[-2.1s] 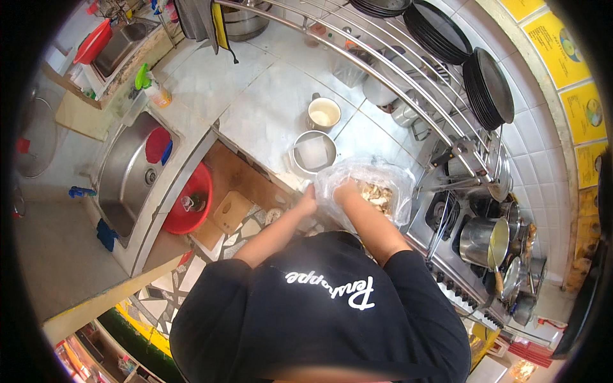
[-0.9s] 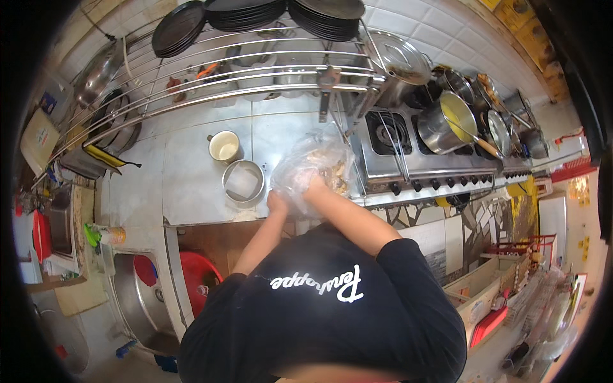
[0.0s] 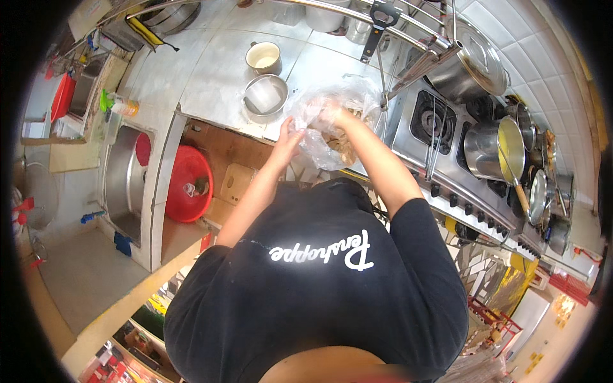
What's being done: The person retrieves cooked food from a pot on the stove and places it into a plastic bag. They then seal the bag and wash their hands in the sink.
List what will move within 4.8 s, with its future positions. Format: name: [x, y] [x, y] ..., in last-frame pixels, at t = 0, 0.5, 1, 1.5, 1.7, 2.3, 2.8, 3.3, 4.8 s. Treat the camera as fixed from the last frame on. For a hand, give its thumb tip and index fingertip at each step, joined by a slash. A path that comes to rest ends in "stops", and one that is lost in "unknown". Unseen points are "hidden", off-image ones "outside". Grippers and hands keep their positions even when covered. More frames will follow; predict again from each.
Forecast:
left hand: [301, 132]/[286, 121] [315, 130]/[306, 99] [280, 136]/[287, 117] [299, 132]/[281, 105] [293, 139]/[284, 110] [289, 139]/[298, 118] [297, 128]/[298, 106] [299, 117]/[302, 104] [315, 121]/[313, 113]
right hand: [308, 118]/[306, 108] [350, 155]/[348, 141] [319, 127]/[322, 115] [313, 123]/[308, 110] [313, 122]/[311, 115] [322, 111]/[322, 109] [339, 98]/[343, 90] [328, 107]/[330, 102] [324, 109]/[327, 105]

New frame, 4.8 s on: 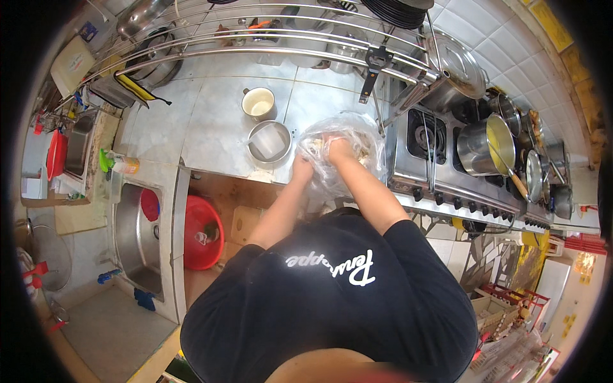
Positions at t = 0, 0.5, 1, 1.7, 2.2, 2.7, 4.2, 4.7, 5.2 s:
clear plastic bag of chicken pieces: [342, 153] [338, 156] [341, 158] [348, 150] [349, 151] [350, 152] [339, 158] [323, 155] [323, 155]
handful of chicken pieces: hidden hidden hidden [338, 144] [342, 146] [349, 158] [453, 236] [535, 217] [516, 120]
left hand: [316, 157]/[313, 149] [315, 162]/[309, 152] [316, 166]/[309, 156] [334, 161]/[326, 148] [332, 161]/[330, 151] [331, 163]/[334, 154] [298, 155]/[302, 147] [259, 184]/[256, 178] [313, 298]/[308, 298]
right hand: [323, 145]/[325, 140] [334, 150]/[333, 136] [340, 143]/[340, 134] [330, 150]/[332, 143] [332, 151]/[334, 147] [342, 163]/[344, 155] [468, 235]/[466, 228] [543, 220]/[543, 213] [515, 115]/[519, 111]

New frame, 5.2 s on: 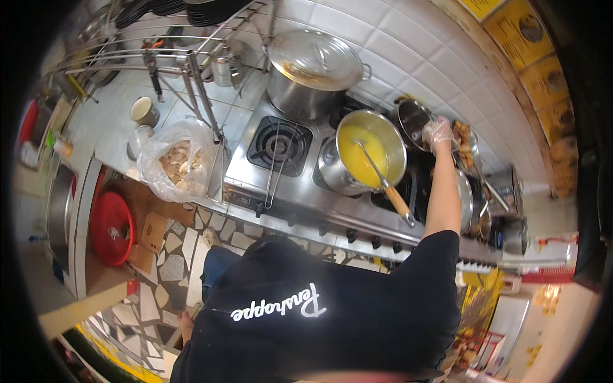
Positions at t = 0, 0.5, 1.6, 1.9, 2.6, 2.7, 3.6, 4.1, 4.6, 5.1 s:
clear plastic bag of chicken pieces: [179, 161] [179, 161] [188, 160] [196, 167] [201, 163] [205, 163] [200, 164] [202, 165] [204, 168] [198, 163]
left hand: [185, 309]/[182, 308] [181, 295]/[175, 292] [147, 162]/[149, 159] [135, 180]/[136, 172] [169, 146]/[163, 125] [166, 139]/[166, 129] [162, 198]/[166, 195] [180, 197]/[178, 187] [186, 195]/[183, 187] [175, 181]/[173, 170]
right hand: [428, 124]/[436, 121] [426, 130]/[431, 130] [167, 173]/[171, 162] [193, 159]/[204, 147] [194, 142]/[207, 135] [196, 144]/[210, 135] [188, 138]/[194, 134] [195, 151]/[201, 140] [199, 157]/[202, 149] [196, 172]/[201, 153]

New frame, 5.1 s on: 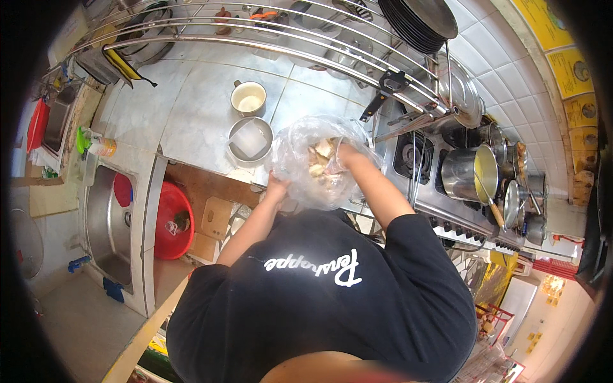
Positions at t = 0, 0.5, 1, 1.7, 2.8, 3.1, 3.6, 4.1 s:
clear plastic bag of chicken pieces: [321, 161] [320, 170] [323, 169] [330, 165] [337, 171] [337, 172] [330, 170] [332, 170]
handful of chicken pieces: hidden hidden hidden hidden hidden [351, 185] [353, 174] [409, 159]
left hand: [292, 179]/[283, 165] [285, 183]/[279, 171] [302, 185]/[284, 166] [302, 165]/[292, 153] [303, 163]/[297, 144] [304, 165]/[291, 140] [259, 217]/[252, 210] [313, 212]/[298, 187]
right hand: [328, 173]/[325, 151] [328, 180]/[334, 164] [325, 163]/[327, 164] [336, 166]/[338, 166] [348, 183]/[351, 178] [351, 194]/[349, 187] [364, 188]/[362, 172] [415, 166]/[425, 137]

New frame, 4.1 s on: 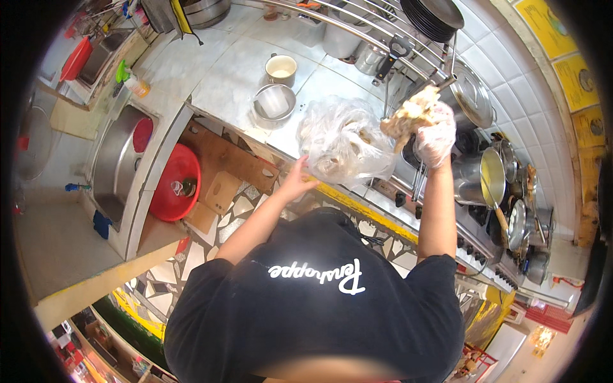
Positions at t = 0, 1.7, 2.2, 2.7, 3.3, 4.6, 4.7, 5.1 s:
handful of chicken pieces: [412, 113] [509, 159] [499, 162] hidden hidden hidden hidden hidden
left hand: [317, 182]/[308, 156] [295, 270]/[293, 269] [303, 270]/[299, 268] [283, 225]/[279, 222] [367, 216]/[369, 206] [288, 155]/[288, 152] [301, 164]/[301, 158] [315, 164]/[314, 159]
right hand: [418, 126]/[430, 104] [508, 161]/[510, 156] [513, 155]/[512, 154] [567, 180]/[567, 170] [402, 149]/[406, 134] [335, 150]/[341, 146] [328, 160]/[338, 152] [325, 166]/[331, 160]

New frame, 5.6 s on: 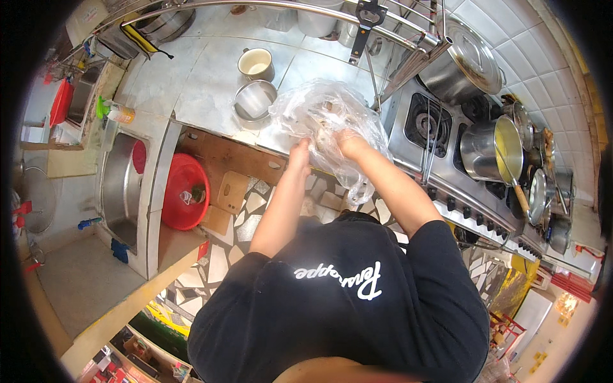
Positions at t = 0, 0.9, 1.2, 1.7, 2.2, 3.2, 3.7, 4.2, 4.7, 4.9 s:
handful of chicken pieces: hidden hidden hidden [345, 155] [355, 139] [548, 167] [520, 132] hidden hidden hidden
left hand: [307, 137]/[309, 139] [298, 143]/[311, 137] [298, 136]/[312, 128] [297, 140]/[308, 137] [304, 147]/[313, 143] [288, 171]/[291, 170] [291, 263]/[289, 262] [274, 214]/[271, 211] [339, 152]/[349, 142] [338, 170]/[346, 165]
right hand: [335, 146]/[333, 140] [325, 161]/[325, 141] [327, 178]/[319, 154] [332, 144]/[326, 144] [365, 123]/[351, 120] [557, 165]/[554, 158] [524, 125]/[526, 125] [587, 168]/[579, 154] [508, 188]/[496, 148] [454, 167]/[434, 140]

